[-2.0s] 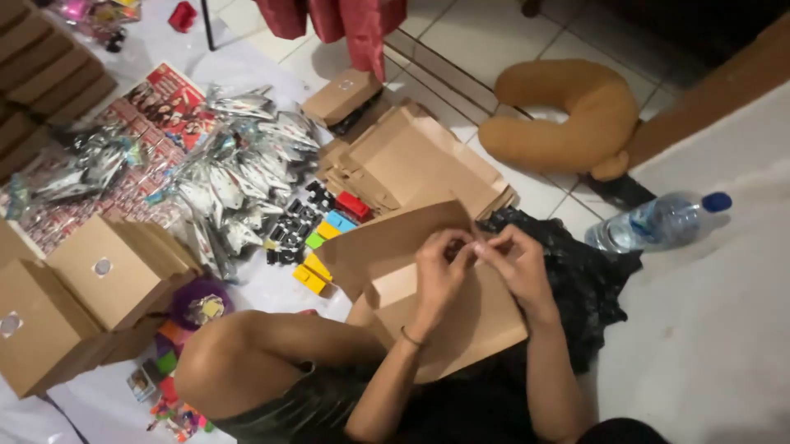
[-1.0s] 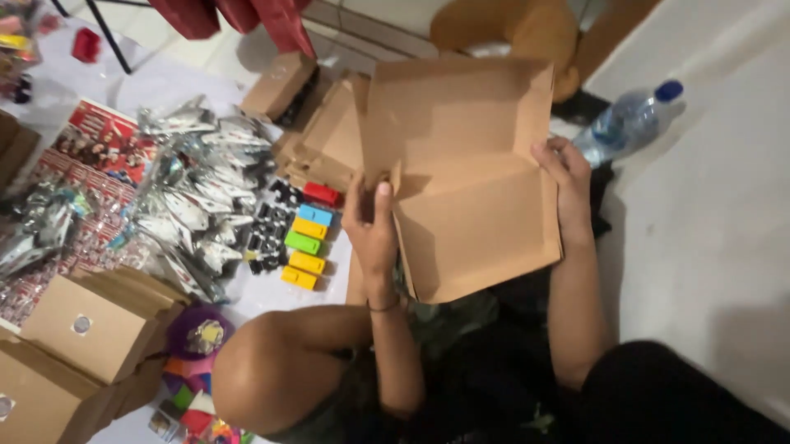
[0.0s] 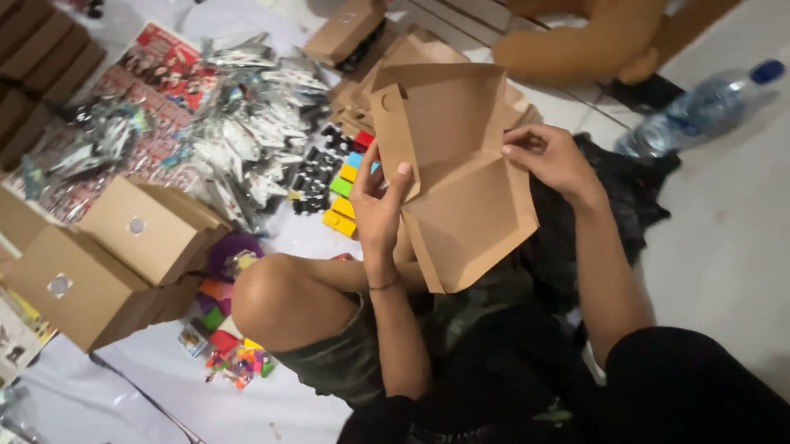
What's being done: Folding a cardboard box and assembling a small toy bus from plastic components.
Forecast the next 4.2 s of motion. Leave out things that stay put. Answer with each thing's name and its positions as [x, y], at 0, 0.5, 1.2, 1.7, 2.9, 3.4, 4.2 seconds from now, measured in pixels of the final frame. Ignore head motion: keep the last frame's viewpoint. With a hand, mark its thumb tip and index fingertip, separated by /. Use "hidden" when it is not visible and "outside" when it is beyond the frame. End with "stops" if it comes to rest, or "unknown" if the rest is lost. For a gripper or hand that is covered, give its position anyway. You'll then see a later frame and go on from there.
brown cardboard clamshell box: [454, 173] [397, 181] [342, 298] [346, 368] [310, 316] [294, 318] [306, 309]
left hand: [406, 166]/[376, 137] [359, 179]/[327, 182] [305, 320]/[281, 293] [309, 355]/[294, 354] [310, 347]/[302, 330] [316, 342]/[309, 321] [328, 335]/[324, 319]
right hand: [502, 152]/[504, 137] [329, 155]/[322, 108] [342, 266]/[333, 263] [323, 355]/[299, 349] [329, 305]/[327, 312] [332, 304]/[331, 306] [340, 308]/[337, 314]

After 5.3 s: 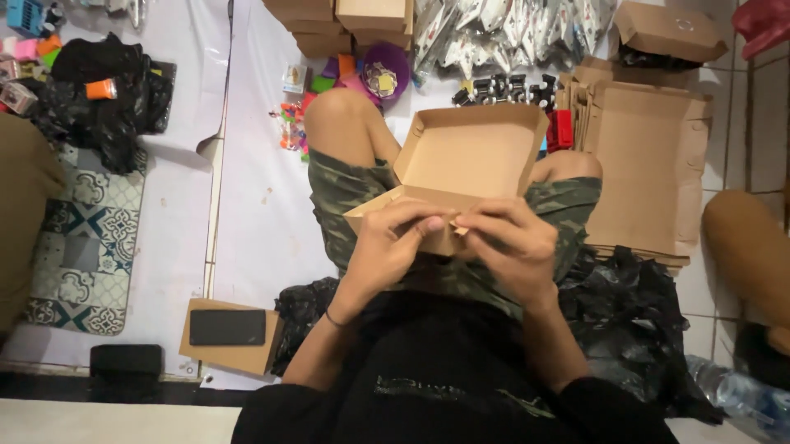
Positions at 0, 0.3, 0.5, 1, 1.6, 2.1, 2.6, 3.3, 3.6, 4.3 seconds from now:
brown cardboard clamshell box: [454, 175] [455, 185] [452, 187] [449, 192] [453, 194] [452, 200] [453, 208] [438, 233] [437, 236] [443, 223]
left hand: [447, 221]/[451, 213] [452, 240]/[456, 233] [450, 244]/[455, 235] [444, 243]/[448, 237] [443, 246]/[452, 243] [435, 253]/[447, 248] [431, 262]/[437, 256] [411, 298]/[404, 296] [408, 291]/[403, 292] [381, 248]/[377, 251]
right hand: [464, 226]/[461, 220] [465, 242]/[462, 239] [461, 242]/[460, 239] [464, 248]/[463, 240] [454, 247]/[455, 246] [447, 252]/[448, 247] [444, 263]/[443, 260] [412, 297]/[414, 290] [413, 295]/[418, 291] [422, 268]/[428, 234]

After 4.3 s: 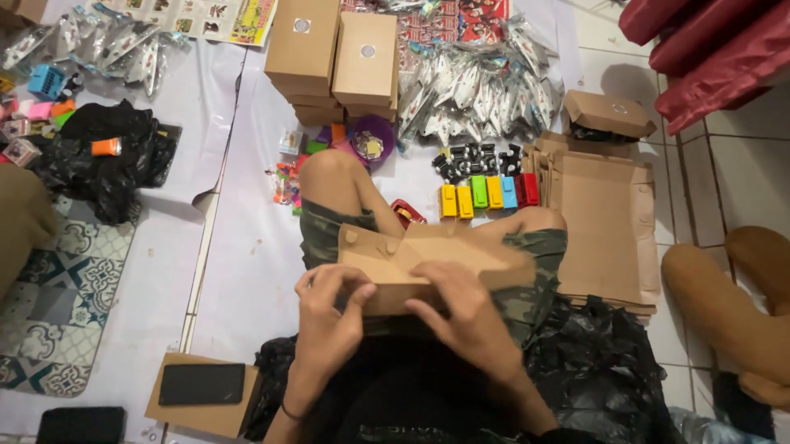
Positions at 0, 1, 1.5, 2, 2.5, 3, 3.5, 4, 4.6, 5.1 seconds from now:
brown cardboard clamshell box: [426, 263] [376, 192] [375, 204] [356, 224] [352, 227] [355, 231] stops
left hand: [369, 286]/[366, 288] [398, 284]/[385, 289] [435, 317]/[419, 287] [407, 235]/[403, 230] [411, 248]/[407, 226] [427, 260]/[416, 234] [429, 260]/[419, 239] [428, 262]/[421, 241] [421, 252]/[421, 240] [422, 245]/[420, 240]
right hand: [407, 306]/[412, 273] [430, 248]/[440, 215] [431, 261]/[448, 236] [423, 266]/[434, 247] [433, 254]/[431, 240] [434, 252]/[427, 243] [430, 246]/[425, 244] [424, 247]/[424, 254] [427, 248]/[431, 243] [431, 244]/[430, 247]

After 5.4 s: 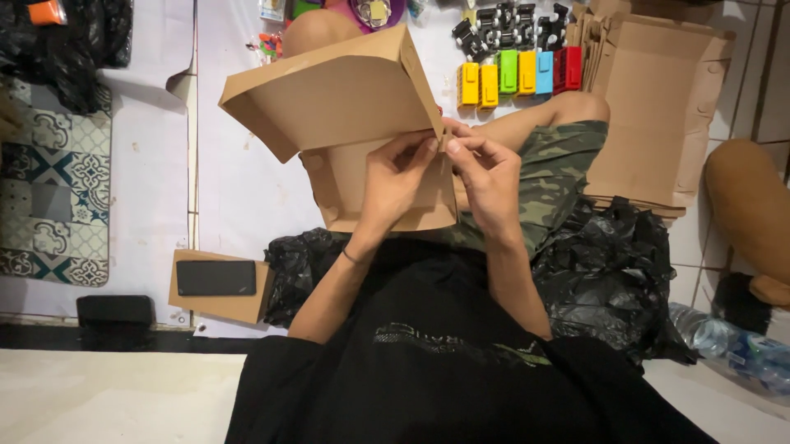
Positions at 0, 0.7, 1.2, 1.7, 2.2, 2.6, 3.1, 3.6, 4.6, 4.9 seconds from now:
brown cardboard clamshell box: [355, 130] [356, 128] [358, 126] [386, 121] [387, 126] [382, 123] [383, 118] [373, 147] [308, 146] [307, 145]
left hand: [440, 140]/[438, 133] [440, 138]/[441, 136] [438, 140]/[440, 130] [284, 163]/[284, 168] [314, 152]/[323, 150] [300, 140]/[318, 145] [303, 141]/[313, 132] [307, 155]/[303, 132] [251, 122]/[241, 134] [257, 125]/[265, 141]
right hand: [450, 143]/[448, 145] [447, 143]/[449, 139] [441, 149]/[447, 139] [458, 132]/[466, 115] [454, 125]/[459, 112] [453, 135]/[459, 126] [455, 127]/[456, 118] [436, 143]/[432, 144] [369, 155]/[389, 101] [372, 162]/[384, 112]

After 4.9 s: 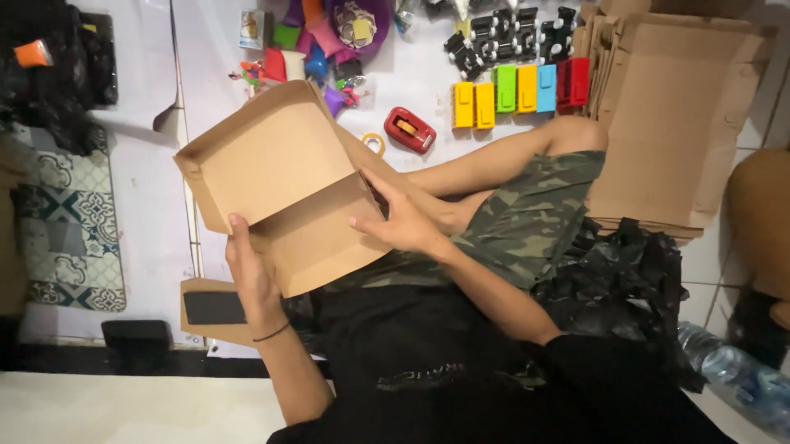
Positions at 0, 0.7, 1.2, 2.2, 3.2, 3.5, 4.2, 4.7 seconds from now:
yellow toy bus body: [463, 105] [463, 105] [463, 105] [463, 105] [463, 105] [467, 105] [467, 101] [494, 107]
black toy chassis with white wheels: [463, 57] [463, 57] [463, 57] [485, 45] [609, 199] [611, 204] [568, 199] [560, 197]
left hand: [225, 207]/[242, 205] [214, 204]/[226, 198] [231, 202]/[226, 207] [493, 176]/[479, 141] [464, 140]/[481, 110] [467, 133]/[483, 103] [465, 123]/[477, 99] [499, 135]/[470, 96]
right hand: [349, 224]/[363, 163] [354, 195]/[367, 142] [363, 190]/[373, 146] [473, 56]/[488, 33] [597, 199]/[609, 188] [597, 205]/[606, 197] [557, 198]/[561, 195] [563, 183]/[565, 186]

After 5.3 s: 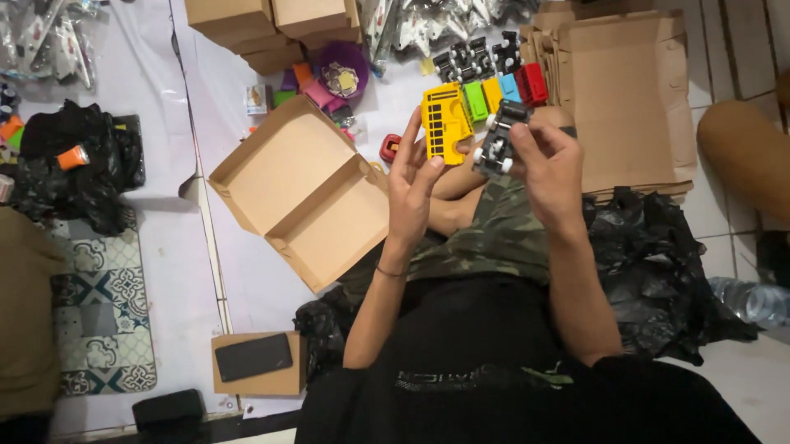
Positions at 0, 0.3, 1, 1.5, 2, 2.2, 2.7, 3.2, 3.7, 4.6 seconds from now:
yellow toy bus body: [446, 123] [458, 127] [468, 128] [469, 133] [459, 141] [442, 139] [398, 181] [380, 194] [388, 199] [388, 216]
black toy chassis with white wheels: [500, 137] [505, 130] [506, 136] [502, 138] [491, 141] [490, 143] [482, 137] [459, 135] [463, 135] [452, 143]
left hand: [438, 158]/[415, 109] [448, 164]/[423, 106] [460, 160]/[439, 102] [455, 165]/[444, 108] [469, 185]/[434, 111] [463, 190]/[413, 118] [453, 186]/[431, 163] [433, 182]/[402, 168] [442, 184]/[411, 174] [444, 195]/[410, 188]
right hand: [510, 120]/[507, 121] [526, 105]/[524, 121] [530, 99]/[528, 124] [510, 126]/[509, 110] [491, 153]/[513, 140] [487, 153]/[508, 140] [495, 147]/[507, 121] [490, 143]/[492, 123] [494, 126]/[481, 129] [481, 130]/[473, 126]

